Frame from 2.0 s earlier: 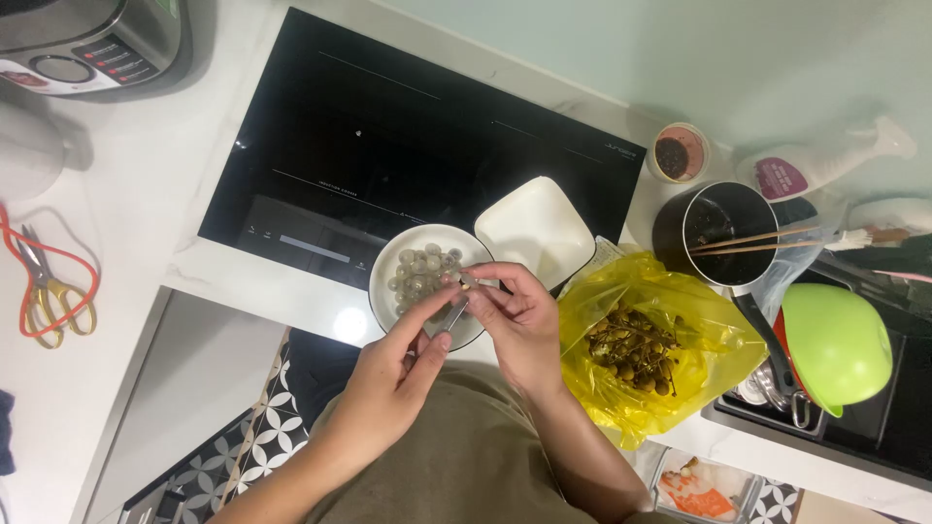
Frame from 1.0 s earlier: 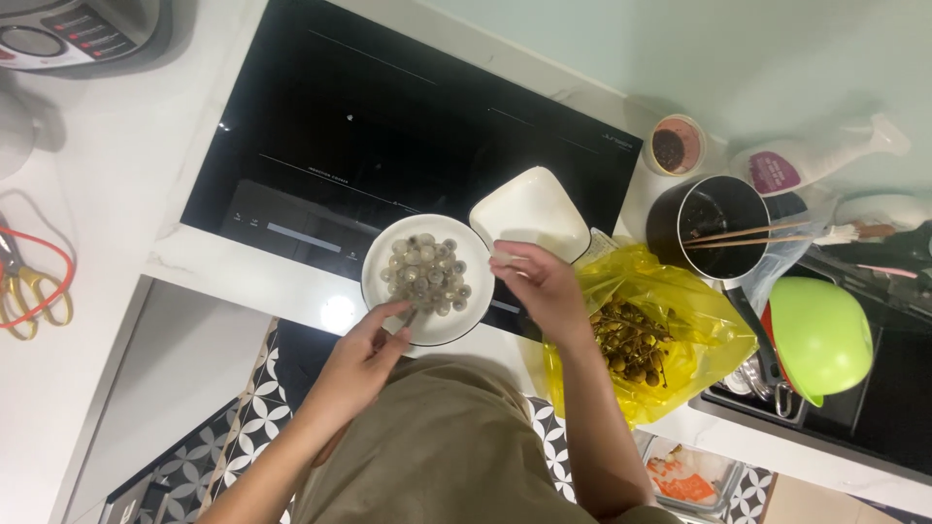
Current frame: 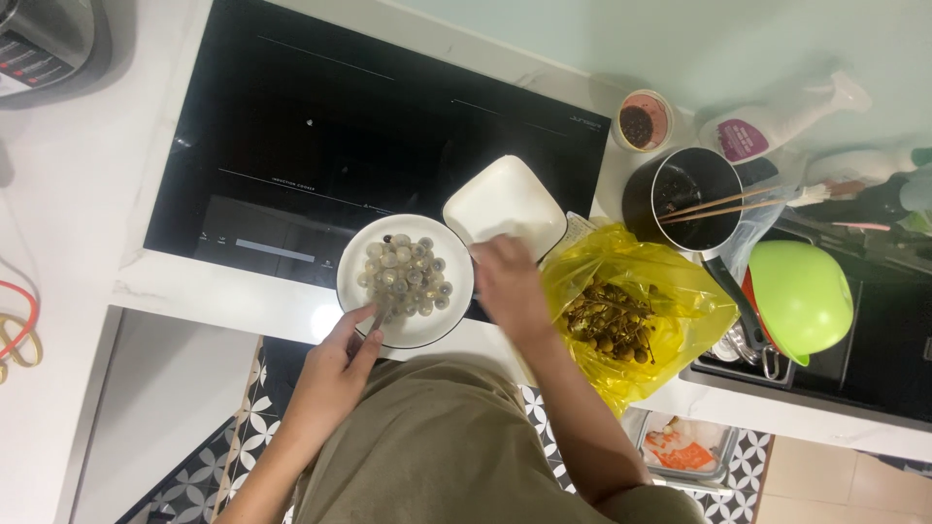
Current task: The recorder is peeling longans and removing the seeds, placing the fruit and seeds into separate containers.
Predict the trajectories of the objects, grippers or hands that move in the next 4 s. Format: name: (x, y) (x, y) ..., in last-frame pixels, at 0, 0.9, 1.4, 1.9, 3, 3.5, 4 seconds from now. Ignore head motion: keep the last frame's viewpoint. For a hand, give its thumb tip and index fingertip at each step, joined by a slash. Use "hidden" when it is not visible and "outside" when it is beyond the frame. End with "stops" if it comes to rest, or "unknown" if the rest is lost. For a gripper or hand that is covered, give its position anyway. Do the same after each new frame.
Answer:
small paring knife: (374, 322) (405, 309) (428, 306) (443, 294) (447, 290) stops
peeled longan: hidden (425, 280) (447, 282) (464, 266) stops
left hand: (377, 337)/(376, 309) (413, 337)/(410, 278) (430, 329)/(437, 280) (445, 322)/(448, 269) (446, 315)/(446, 257) (450, 315)/(452, 263) (451, 310)/(455, 264)
right hand: (487, 265)/(472, 248) (429, 306)/(425, 261) (444, 301)/(450, 271) (465, 287)/(457, 252) (466, 281)/(463, 248) (466, 293)/(462, 259) (461, 280)/(468, 258)

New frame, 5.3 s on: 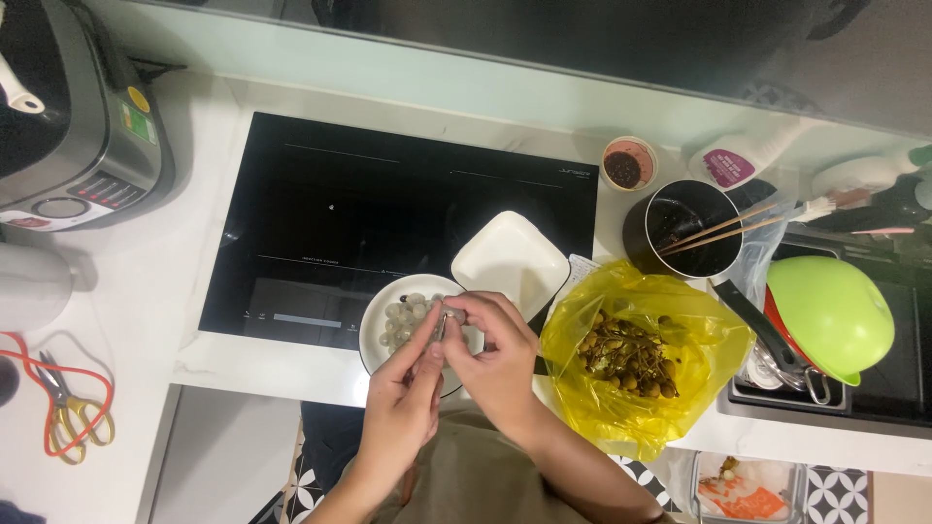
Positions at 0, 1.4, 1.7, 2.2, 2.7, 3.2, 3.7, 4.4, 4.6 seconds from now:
small paring knife: (440, 332) (444, 340) (450, 346) (442, 341) (414, 351) (394, 361) (393, 365) (381, 368) (379, 352)
peeled longan: (454, 314) (461, 318) (462, 324) (457, 324) (427, 335) (402, 343) (429, 311) (490, 296) (509, 304)
left hand: (441, 354)/(441, 306) (445, 359)/(445, 311) (448, 365)/(451, 313) (440, 359)/(446, 313) (417, 360)/(416, 308) (397, 368)/(389, 322) (402, 385)/(391, 343) (380, 385)/(367, 353) (380, 371)/(370, 343)
right hand: (447, 325)/(447, 299) (455, 336)/(457, 306) (463, 339)/(458, 309) (454, 340)/(456, 302) (448, 331)/(433, 321) (423, 348)/(404, 333) (449, 318)/(434, 298) (503, 302)/(488, 289) (439, 334)/(429, 312)

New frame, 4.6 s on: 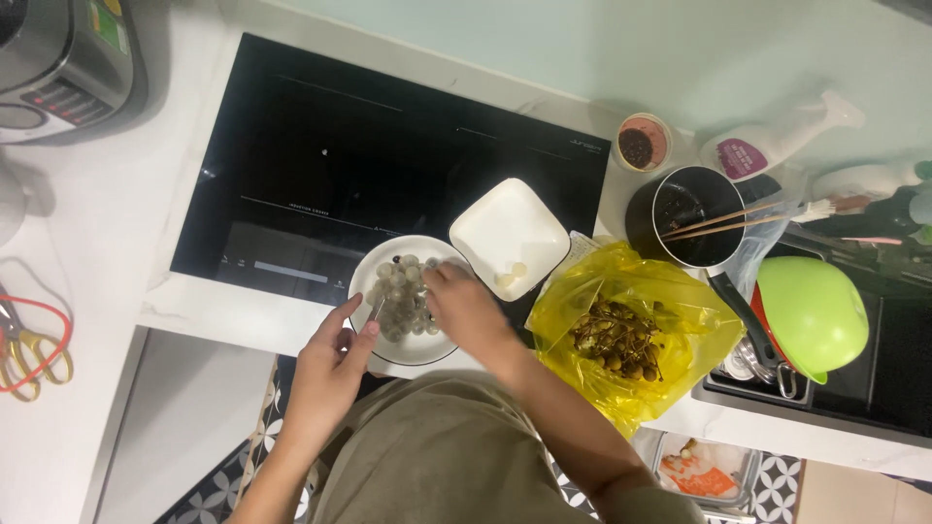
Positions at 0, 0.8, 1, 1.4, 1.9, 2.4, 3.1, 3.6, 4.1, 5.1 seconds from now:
small paring knife: (373, 311) (425, 329) (434, 327) (435, 317) (426, 315) (422, 316) (417, 304) (438, 312) stops
peeled longan: hidden (442, 305) (450, 303) (448, 295) (441, 290) (438, 291) (441, 282) (452, 292) stops
left hand: (373, 332)/(362, 301) (432, 349)/(433, 297) (436, 352)/(439, 297) (437, 340)/(443, 297) (430, 339)/(435, 292) (427, 340)/(432, 288) (418, 335)/(423, 281) (440, 340)/(447, 287) (436, 325)/(444, 282) (439, 328)/(443, 284)
right hand: (433, 297)/(425, 274) (444, 327)/(448, 298) (454, 326)/(453, 298) (447, 319)/(452, 298) (444, 313)/(442, 283) (444, 307)/(438, 277) (445, 303)/(441, 269) (456, 314)/(454, 283) (450, 306)/(454, 279) (446, 303)/(460, 281)

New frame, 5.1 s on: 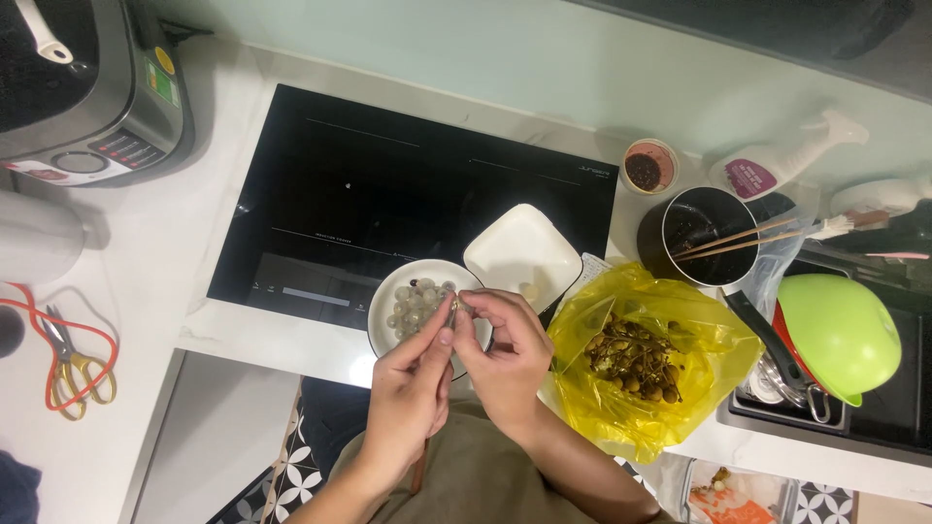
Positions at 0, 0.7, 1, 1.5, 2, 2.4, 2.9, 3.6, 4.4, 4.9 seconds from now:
small paring knife: (449, 320) (451, 327) (452, 328) (447, 322) (452, 328) (430, 327) (396, 327) (392, 328) (392, 341) (387, 342)
peeled longan: (460, 304) (468, 306) (468, 309) (465, 304) (472, 309) (440, 309) (407, 312) (402, 316) (406, 323) (420, 320)
left hand: (449, 340)/(454, 300) (453, 349)/(460, 300) (452, 353)/(460, 307) (447, 341)/(453, 295) (453, 354)/(460, 309) (432, 338)/(441, 293) (407, 347)/(399, 307) (402, 332)/(396, 310) (401, 345)/(404, 311) (414, 352)/(416, 305)
right hand: (456, 317)/(468, 295) (467, 323)/(468, 295) (470, 327)/(465, 299) (462, 323)/(468, 294) (468, 326)/(465, 297) (455, 323)/(454, 297) (427, 309)/(417, 295) (421, 312)/(415, 307) (419, 334)/(414, 307) (419, 337)/(419, 310)

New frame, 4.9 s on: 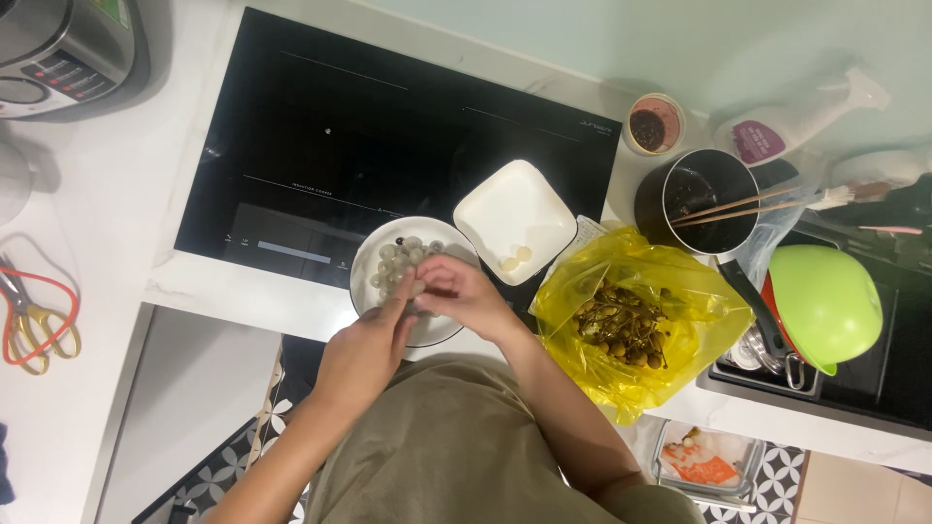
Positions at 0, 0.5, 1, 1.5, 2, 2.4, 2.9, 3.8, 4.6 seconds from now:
small paring knife: (380, 307) (375, 307) (373, 297) (401, 293) (429, 307) (433, 295) (430, 283) (438, 281) (446, 287)
peeled longan: (417, 287) (543, 242) (532, 245) stops
peeled longan: hidden hidden hidden (419, 274) (446, 283) (447, 276) (450, 263) (451, 263) (462, 267)
left hand: (408, 319)/(411, 269) (378, 320)/(362, 271) (375, 314)/(353, 278) (399, 314)/(405, 274) (432, 328)/(438, 280) (438, 317)/(441, 274) (429, 308)/(436, 256) (434, 299)/(444, 254) (447, 308)/(455, 267)
right hand: (413, 302)/(413, 274) (545, 252)/(532, 235) (434, 275)/(414, 260) (425, 295)/(424, 274) (448, 304)/(446, 271) (446, 295)/(449, 264) (451, 288)/(453, 251) (448, 281)/(456, 249) (458, 286)/(464, 258)

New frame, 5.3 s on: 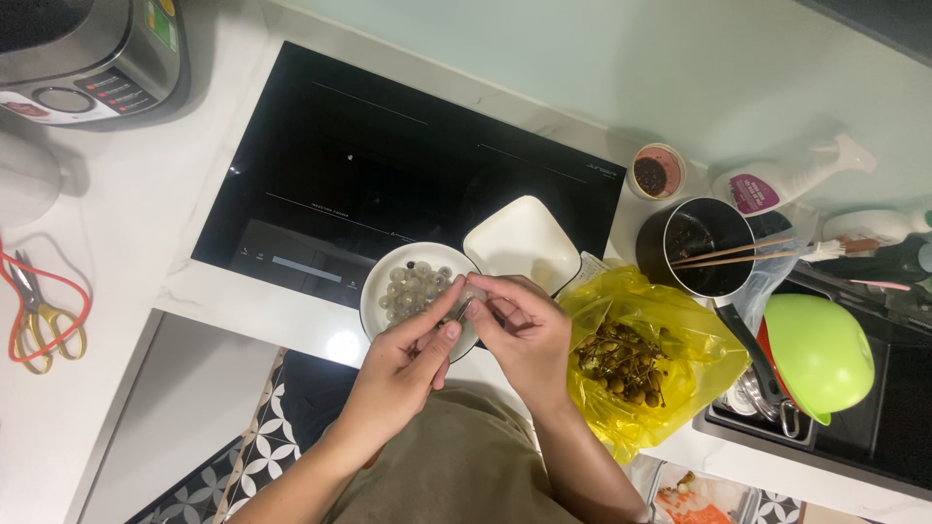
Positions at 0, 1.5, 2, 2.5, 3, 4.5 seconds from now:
small paring knife: (456, 316) (446, 308) (415, 315) (404, 313) (398, 316) (401, 328)
peeled longan: (473, 293) (463, 291) (435, 303) (421, 299) (420, 303) (548, 266)
left hand: (456, 332)/(465, 284) (448, 329)/(455, 284) (426, 328)/(425, 277) (405, 317)/(407, 285) (401, 324)/(404, 294) (396, 345)/(396, 322)
right hand: (470, 312)/(471, 279) (458, 309)/(459, 278) (447, 297)/(434, 289) (437, 298)/(426, 287) (436, 292)/(418, 290) (556, 276)/(541, 265)

